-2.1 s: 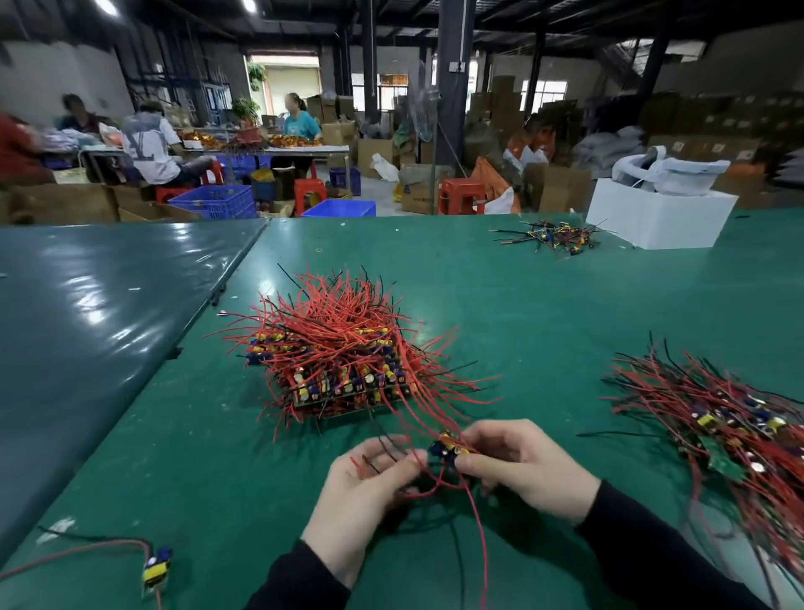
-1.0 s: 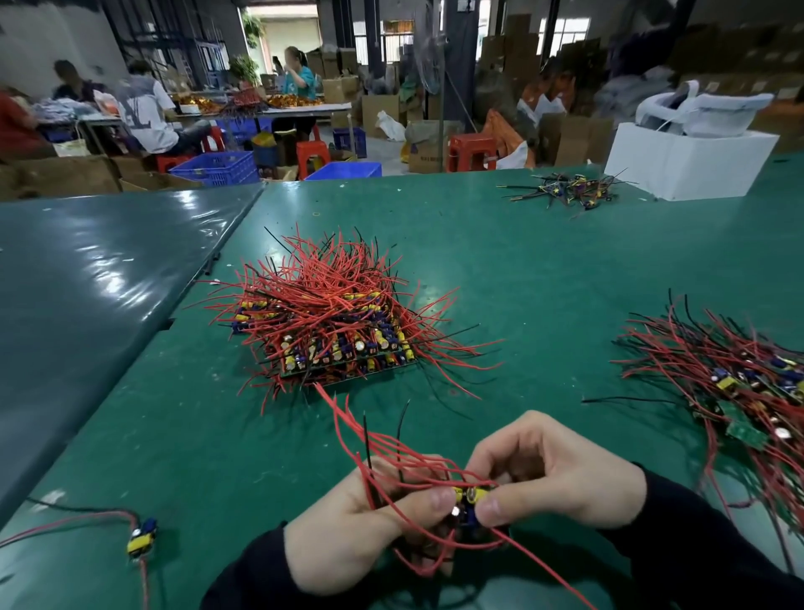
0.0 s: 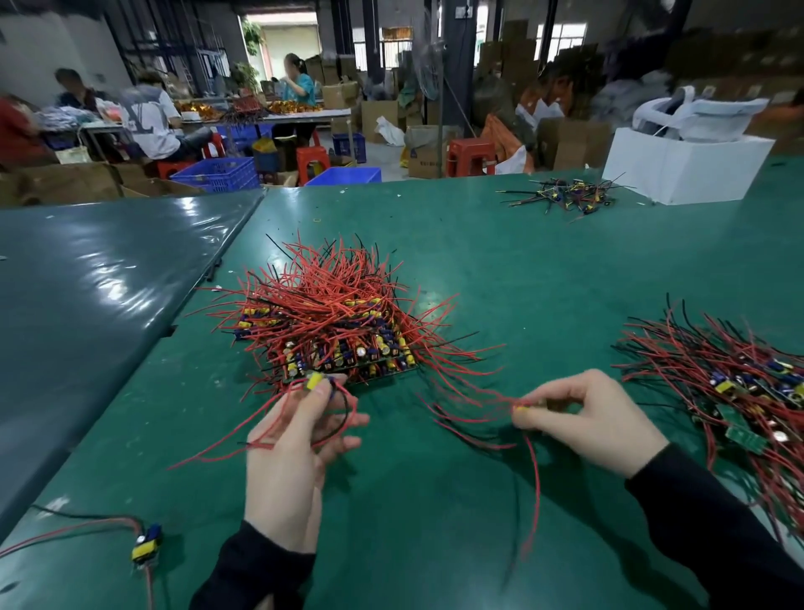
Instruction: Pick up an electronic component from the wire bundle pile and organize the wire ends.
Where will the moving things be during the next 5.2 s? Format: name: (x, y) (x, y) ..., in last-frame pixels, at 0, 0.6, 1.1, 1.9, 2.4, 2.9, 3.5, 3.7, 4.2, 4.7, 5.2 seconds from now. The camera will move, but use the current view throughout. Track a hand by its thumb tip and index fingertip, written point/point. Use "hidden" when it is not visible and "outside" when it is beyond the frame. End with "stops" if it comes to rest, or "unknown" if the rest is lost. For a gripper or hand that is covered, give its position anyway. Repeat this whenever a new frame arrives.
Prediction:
small circuit board with red and black wires: (317, 384) (434, 458) (493, 418) (463, 481) (455, 472) (460, 464) (466, 464) (450, 484) (466, 477) (454, 458) (449, 471)
left hand: (331, 386)/(348, 385) (466, 479)/(447, 476) (399, 428)/(424, 461) (441, 443)/(445, 440) (425, 438)/(432, 418) (407, 419)/(429, 405) (373, 403)/(411, 405) (382, 407)/(408, 428) (358, 397)/(369, 433) (433, 456)/(441, 421) (440, 459)/(440, 455)
right hand: (511, 418)/(519, 424) (429, 482)/(428, 444) (480, 397)/(478, 402) (435, 472)/(430, 468) (426, 495)/(430, 477) (434, 456)/(445, 477) (434, 459)/(443, 478) (418, 483)/(427, 499) (433, 481)/(437, 496) (443, 473)/(423, 463) (431, 489)/(433, 472)

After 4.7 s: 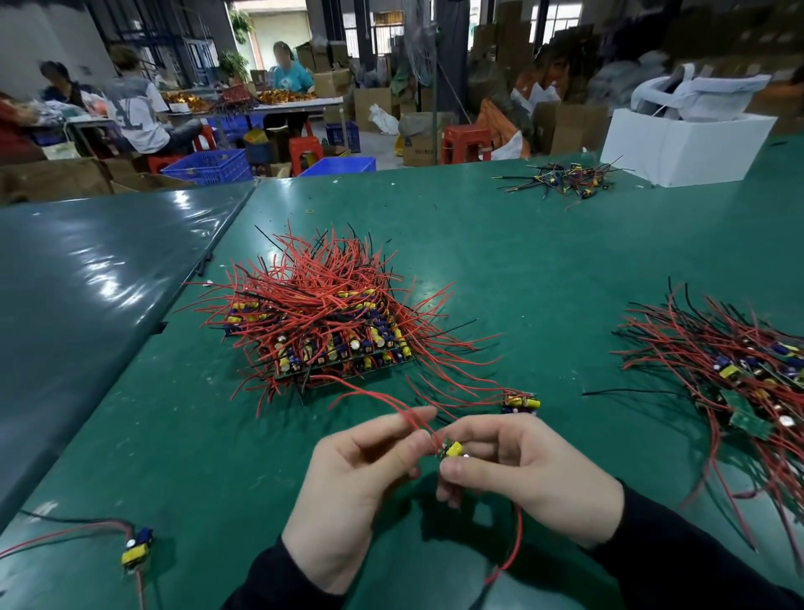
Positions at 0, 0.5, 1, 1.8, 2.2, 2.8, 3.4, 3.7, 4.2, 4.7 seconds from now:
small circuit board with red and black wires: (454, 453) (449, 467) (444, 468) (443, 490) (439, 513) (504, 371) (422, 410) (422, 430) (450, 495) (444, 466)
left hand: (431, 452)/(439, 415) (438, 455)/(438, 450) (405, 427)/(407, 416) (348, 398)/(370, 403) (309, 386)/(345, 416) (376, 433)/(403, 414) (402, 415)/(412, 397) (410, 422)/(413, 413) (448, 472)/(458, 472) (425, 454)/(434, 440)
right hand: (442, 470)/(421, 459) (429, 486)/(432, 468) (429, 490)/(431, 472) (431, 513)/(427, 494) (426, 541)/(423, 514) (513, 394)/(523, 368) (449, 470)/(451, 409) (490, 385)/(460, 393) (418, 478)/(431, 527) (425, 464)/(438, 505)

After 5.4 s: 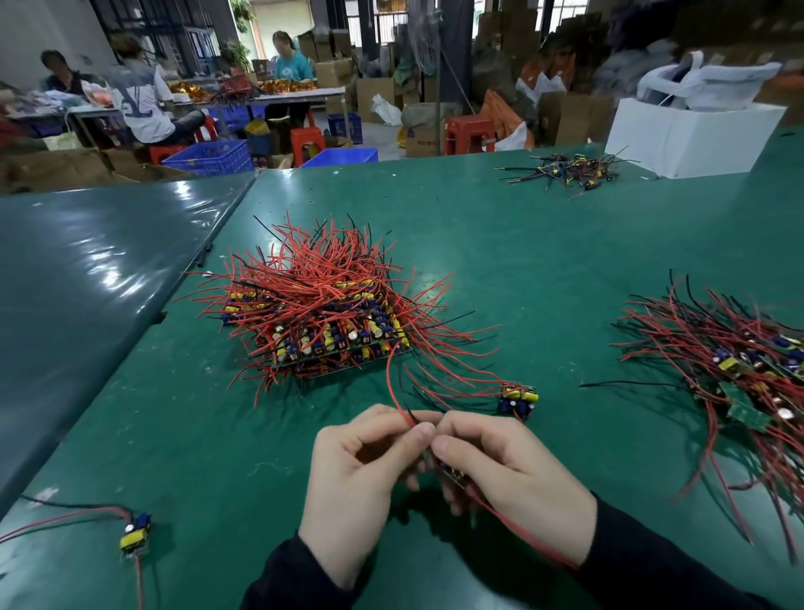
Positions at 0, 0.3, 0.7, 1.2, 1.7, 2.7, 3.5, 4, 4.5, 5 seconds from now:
small circuit board with red and black wires: (452, 470) (465, 479) (459, 490) (453, 494) (448, 506) (448, 524) (449, 480) (464, 484) (456, 504) (455, 523)
left hand: (445, 434)/(443, 438) (423, 454)/(437, 425) (416, 424)/(435, 436) (396, 412)/(420, 419) (391, 427)/(410, 430) (366, 406)/(386, 393) (392, 420)/(408, 407) (444, 448)/(455, 447) (405, 427)/(417, 454) (376, 411)/(397, 430)
right hand: (425, 439)/(433, 471) (434, 446)/(445, 480) (425, 461)/(436, 494) (426, 461)/(440, 496) (416, 491)/(435, 514) (416, 500)/(434, 524) (425, 452)/(430, 480) (426, 456)/(431, 494) (437, 486)/(440, 510) (434, 503)/(440, 511)

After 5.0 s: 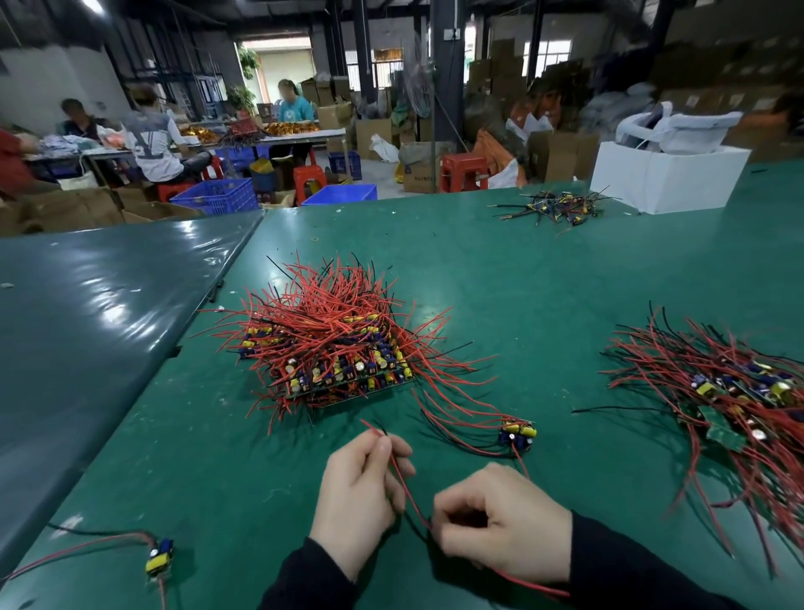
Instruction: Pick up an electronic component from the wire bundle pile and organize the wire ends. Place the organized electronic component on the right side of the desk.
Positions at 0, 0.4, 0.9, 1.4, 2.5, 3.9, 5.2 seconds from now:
small circuit board with red and black wires: (459, 543) (446, 516) (448, 505) (644, 316) (732, 383) stops
small circuit board with red and black wires: (510, 433) (510, 433) (510, 433) (510, 433) (497, 430) (444, 483) (351, 418)
small circuit board with red and black wires: (526, 436) (526, 436) (526, 436) (526, 436) (514, 430) (460, 485) (514, 404)
left hand: (382, 438)/(403, 456) (356, 418)/(364, 440) (335, 404)/(333, 439) (375, 418)/(415, 416) (384, 440)/(400, 438) (444, 476)/(457, 492) (354, 409)/(370, 429)
right hand: (439, 524)/(444, 532) (422, 500)/(434, 514) (405, 513)/(430, 504) (633, 348)/(623, 323) (486, 436)/(494, 424) (454, 510)/(447, 491) (502, 410)/(502, 396)

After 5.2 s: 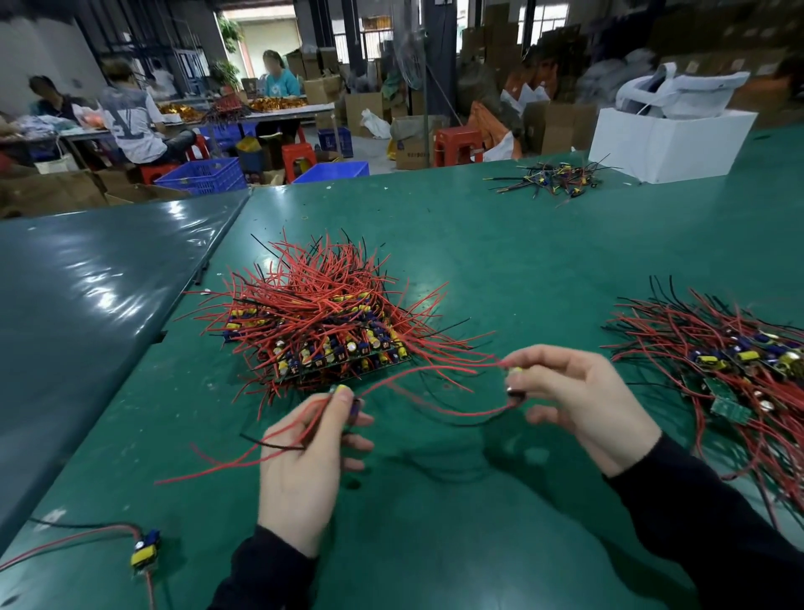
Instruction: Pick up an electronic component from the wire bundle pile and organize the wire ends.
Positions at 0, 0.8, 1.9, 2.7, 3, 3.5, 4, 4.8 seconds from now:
small circuit board with red and black wires: (343, 401) (433, 438) (457, 472) (458, 483) (455, 477) (461, 491) (459, 516) (459, 526)
small circuit board with red and black wires: (515, 382) hidden (539, 421) stops
left hand: (346, 392)/(363, 412) (434, 434)/(423, 466) (449, 467)/(456, 437) (443, 437)/(446, 434) (436, 443)/(452, 443) (420, 432)/(434, 419) (418, 440)/(430, 447) (407, 440)/(405, 432)
right hand: (502, 388)/(502, 374) (436, 465)/(423, 433) (443, 455)/(414, 480) (433, 464)/(430, 486) (426, 470)/(432, 493) (437, 477)/(444, 500) (420, 476)/(435, 512) (417, 488)/(436, 524)

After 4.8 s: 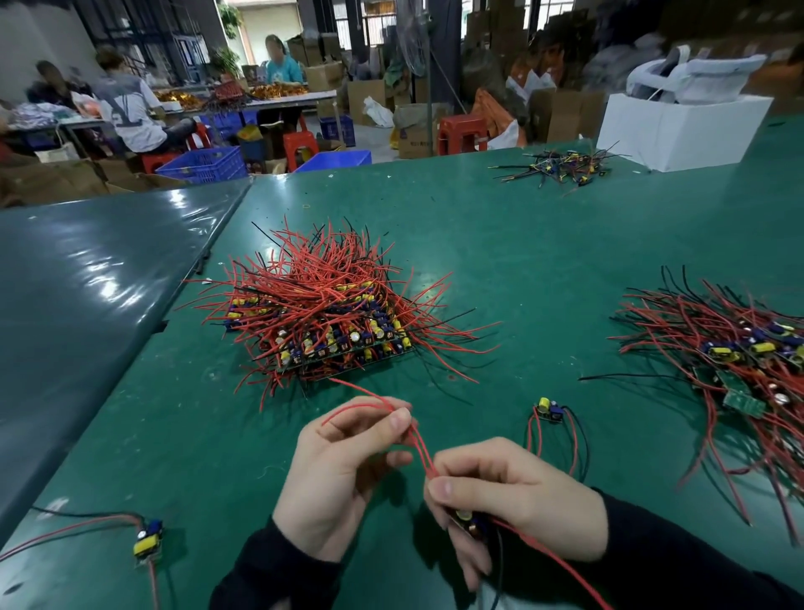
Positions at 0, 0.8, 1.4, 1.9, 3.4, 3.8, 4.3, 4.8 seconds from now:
small circuit board with red and black wires: (469, 519) (474, 533) (471, 543) (476, 544) (488, 501) (482, 501) (478, 517) (481, 544)
left hand: (414, 430)/(412, 423) (372, 391)/(404, 391) (371, 401)/(391, 386) (358, 387)/(385, 391) (461, 452)/(471, 451) (414, 418)/(425, 424) (401, 413)/(406, 431) (387, 402)/(399, 396)
right hand: (424, 480)/(443, 516) (419, 492)/(442, 530) (419, 502)/(442, 539) (419, 508)/(446, 545) (437, 467)/(458, 511) (432, 469)/(453, 509) (427, 488)/(450, 525) (423, 511)/(454, 550)

